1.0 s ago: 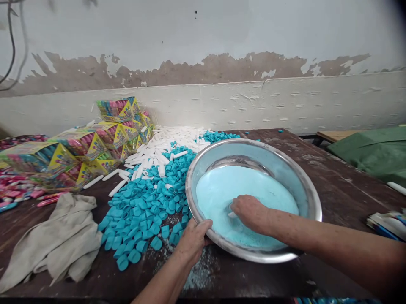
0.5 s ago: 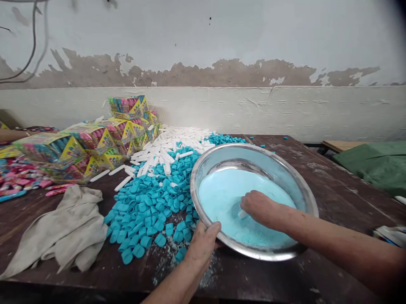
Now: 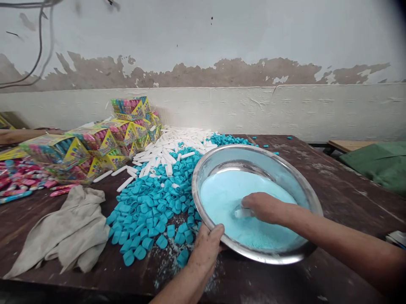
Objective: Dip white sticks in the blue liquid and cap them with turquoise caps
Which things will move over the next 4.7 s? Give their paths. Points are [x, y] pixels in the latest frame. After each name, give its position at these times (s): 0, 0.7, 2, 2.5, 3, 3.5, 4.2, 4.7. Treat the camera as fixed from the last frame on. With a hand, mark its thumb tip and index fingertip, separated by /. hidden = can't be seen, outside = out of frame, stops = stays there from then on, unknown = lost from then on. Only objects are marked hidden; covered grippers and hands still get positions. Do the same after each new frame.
bunch of white sticks: [243, 213] [243, 198] [251, 212] [151, 251] [153, 265] [174, 269] [193, 268] [183, 267]
turquoise cap: hidden hidden hidden hidden hidden [185, 254] [195, 269] [186, 266]
left hand: [219, 224]/[217, 215] [225, 209]/[221, 200] [255, 213]/[262, 208] [153, 247]/[155, 236] [153, 261]/[159, 246] [178, 277]/[183, 275] [189, 274]/[189, 267] [174, 273]/[177, 267]
right hand: [252, 213]/[249, 217] [249, 205]/[246, 205] [275, 213]/[263, 203] [220, 253]/[209, 250] [204, 226]/[196, 225] [186, 252]/[190, 256] [193, 271]/[201, 265] [185, 262]/[189, 260]

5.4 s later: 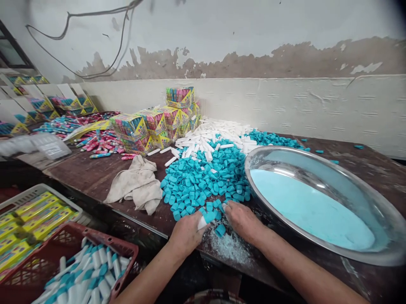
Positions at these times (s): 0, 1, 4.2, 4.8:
bunch of white sticks: [201, 223] [213, 235] hidden hidden
turquoise cap: [223, 207] [219, 234] hidden hidden
left hand: [208, 223]/[202, 224] [207, 239]/[210, 236] [176, 150]/[176, 145] [172, 147]/[168, 147]
right hand: [228, 212]/[223, 211] [221, 233]/[226, 235] unknown

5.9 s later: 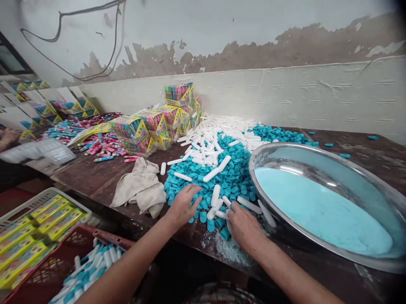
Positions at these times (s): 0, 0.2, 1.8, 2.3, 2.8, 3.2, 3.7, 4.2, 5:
bunch of white sticks: [222, 215] [225, 217] [294, 204] [294, 204] [291, 201] [314, 200] [322, 208] [270, 175] [192, 224]
left hand: [201, 198]/[205, 191] [207, 220]/[210, 213] unknown
right hand: [231, 218]/[229, 221] [230, 221]/[226, 220] [305, 205]/[300, 208] [300, 208]/[298, 210] [300, 209]/[296, 207] [316, 209]/[315, 210] [342, 220]/[311, 194] [334, 215]/[323, 205] [220, 226]/[222, 222]

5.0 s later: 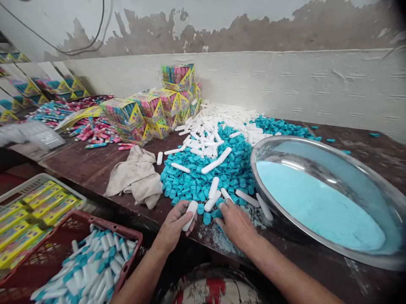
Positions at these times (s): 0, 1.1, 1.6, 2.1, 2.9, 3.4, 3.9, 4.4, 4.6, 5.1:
bunch of white sticks: [190, 215] [180, 213] [194, 215] [185, 212] [182, 212] [179, 213] [189, 218] [161, 210] [164, 211] [190, 225]
turquoise cap: hidden [206, 193] [208, 208] hidden hidden hidden hidden hidden hidden hidden
left hand: [193, 210]/[194, 208] [183, 207]/[184, 204] [196, 210]/[199, 208] [188, 207]/[189, 205] [184, 206]/[185, 204] [182, 208]/[182, 204] [191, 214]/[193, 210] [162, 204]/[163, 202] [165, 205]/[167, 202] [191, 227]/[194, 224]
right hand: [218, 217]/[220, 213] [210, 192]/[211, 192] [211, 212]/[209, 208] [214, 191]/[214, 191] [212, 193]/[211, 193] [213, 184]/[209, 187] [215, 202]/[215, 204] [201, 191]/[193, 192] [189, 189]/[187, 191] [206, 217]/[208, 218]

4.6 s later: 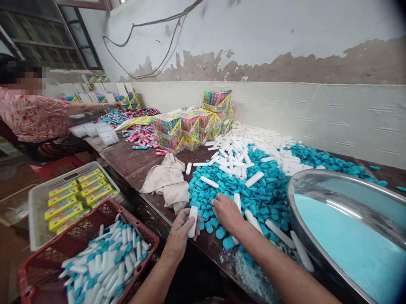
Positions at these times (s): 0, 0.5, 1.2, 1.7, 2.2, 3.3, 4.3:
bunch of white sticks: [192, 221] [217, 244] [237, 265] [238, 260] [215, 246] [238, 274] hidden
turquoise cap: hidden [231, 239] [247, 266] [248, 260] [223, 237] hidden hidden
left hand: [195, 215]/[195, 213] [219, 246]/[220, 244] [242, 271]/[237, 269] [244, 264]/[241, 264] [225, 252]/[218, 252] [245, 283]/[236, 274] [151, 229]/[151, 218]
right hand: [216, 206]/[213, 207] [235, 240]/[236, 242] [251, 269]/[255, 270] [253, 261]/[254, 266] [257, 256]/[255, 260] [252, 275]/[259, 279] unknown

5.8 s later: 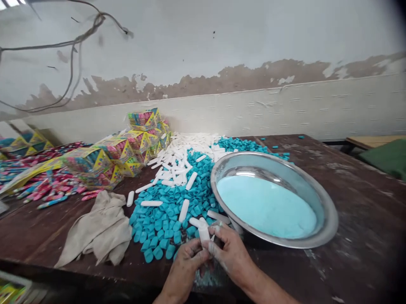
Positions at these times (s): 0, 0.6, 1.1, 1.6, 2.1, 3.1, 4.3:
bunch of white sticks: [204, 234] [253, 207] [248, 206] [241, 208] [242, 205] [259, 199] [130, 254]
left hand: [212, 251]/[215, 253] [234, 206]/[232, 210] [232, 207]/[233, 210] [233, 208]/[232, 211] [232, 207]/[228, 213] [255, 206]/[255, 206] [137, 255]/[141, 255]
right hand: [207, 240]/[205, 243] [259, 206]/[258, 211] [255, 209]/[250, 210] [248, 211]/[244, 212] [249, 212]/[246, 214] [278, 210]/[257, 192] [166, 249]/[164, 248]

